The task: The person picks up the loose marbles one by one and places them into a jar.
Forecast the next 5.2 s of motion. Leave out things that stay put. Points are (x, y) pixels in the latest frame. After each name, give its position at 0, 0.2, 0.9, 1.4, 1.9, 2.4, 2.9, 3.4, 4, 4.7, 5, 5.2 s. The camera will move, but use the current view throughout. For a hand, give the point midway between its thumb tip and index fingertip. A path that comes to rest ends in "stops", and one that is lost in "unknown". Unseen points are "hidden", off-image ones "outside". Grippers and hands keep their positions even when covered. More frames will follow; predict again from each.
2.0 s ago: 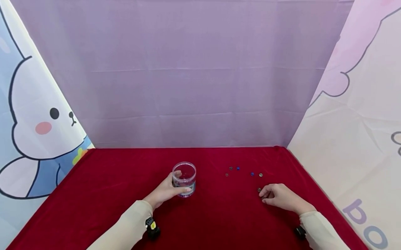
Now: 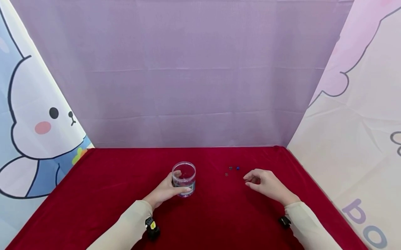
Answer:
small dark glass marble: (246, 181) (242, 180) (227, 175) (217, 170) (209, 169) (201, 167) (194, 167) (190, 167) hidden hidden hidden hidden
right hand: (245, 184) (242, 182) (226, 177) (215, 174) (207, 171) (198, 170) (191, 169) (188, 170) (188, 171) (198, 172) (203, 174) (207, 175)

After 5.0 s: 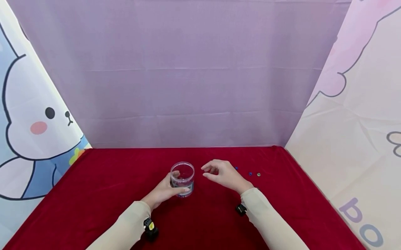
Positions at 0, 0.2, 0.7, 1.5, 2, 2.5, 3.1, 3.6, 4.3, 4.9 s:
right hand: (201, 174) (205, 175) (214, 176) (231, 176) (243, 177) (250, 179) (255, 184) (256, 190) stops

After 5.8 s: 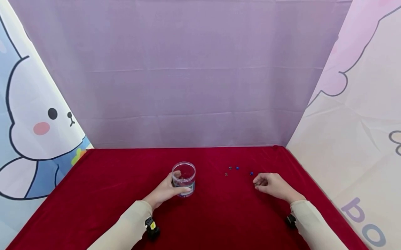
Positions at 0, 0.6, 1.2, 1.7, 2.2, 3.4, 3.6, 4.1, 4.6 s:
greenish glass marble: (256, 185) (251, 181) (244, 179) (239, 177) (230, 174) (212, 168) (208, 168) (201, 166) (192, 167)
right hand: (254, 187) (250, 183) (244, 182) (237, 180) (228, 178) (210, 170) (206, 170) (199, 169) (190, 170)

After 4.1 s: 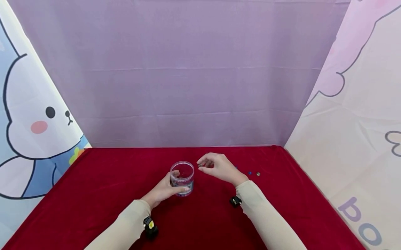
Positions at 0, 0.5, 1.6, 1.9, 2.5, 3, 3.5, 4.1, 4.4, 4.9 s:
greenish glass marble: (199, 165) (191, 166) hidden hidden hidden hidden hidden hidden hidden hidden
right hand: (197, 168) (189, 169) (188, 171) (191, 171) (203, 171) (214, 170) (219, 170) (221, 170) (222, 172) (223, 175)

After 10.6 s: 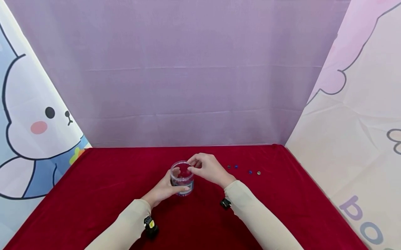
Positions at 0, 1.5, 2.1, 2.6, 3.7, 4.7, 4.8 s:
right hand: (187, 168) (200, 168) (213, 168) (220, 167) (226, 165) stops

